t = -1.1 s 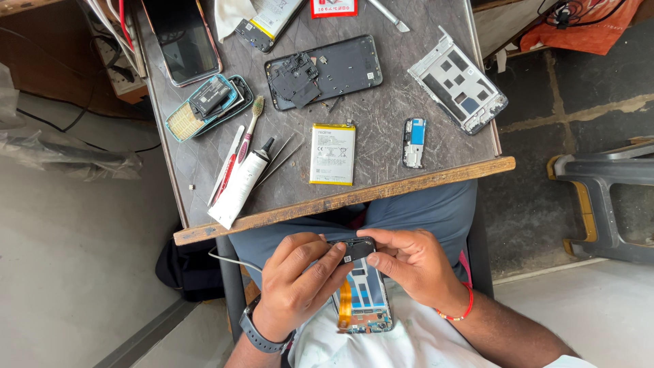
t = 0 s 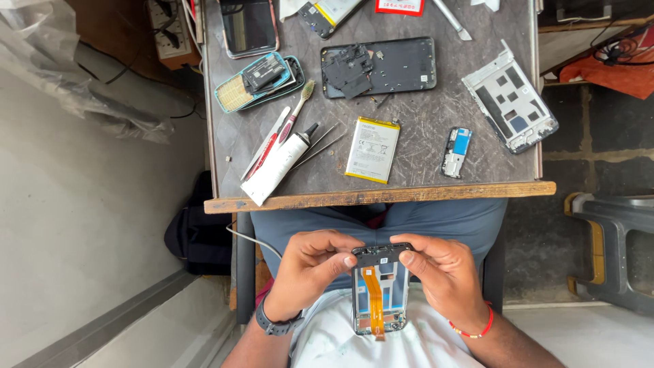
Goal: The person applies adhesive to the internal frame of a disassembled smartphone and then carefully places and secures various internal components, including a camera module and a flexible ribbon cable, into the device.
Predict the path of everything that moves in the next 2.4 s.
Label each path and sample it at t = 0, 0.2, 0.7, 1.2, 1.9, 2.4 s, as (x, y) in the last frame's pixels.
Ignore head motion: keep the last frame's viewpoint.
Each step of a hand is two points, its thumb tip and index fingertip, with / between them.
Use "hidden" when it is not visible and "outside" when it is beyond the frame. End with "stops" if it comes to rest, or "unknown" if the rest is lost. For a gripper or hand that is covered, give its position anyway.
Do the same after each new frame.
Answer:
disassembled smartphone with orange ribbon cable: (380, 289) (380, 290) (384, 290) (384, 289) (387, 290) (396, 278)
left hand: (353, 260)/(361, 249) (351, 265)/(360, 252) (358, 261)/(359, 257) (378, 261)/(369, 252) (368, 265)/(368, 266) (377, 256)/(385, 242)
right hand: (404, 256)/(393, 243) (406, 257)/(394, 245) (407, 259)/(398, 246) (407, 260)/(400, 246) (418, 258)/(409, 243) (427, 243)/(419, 228)

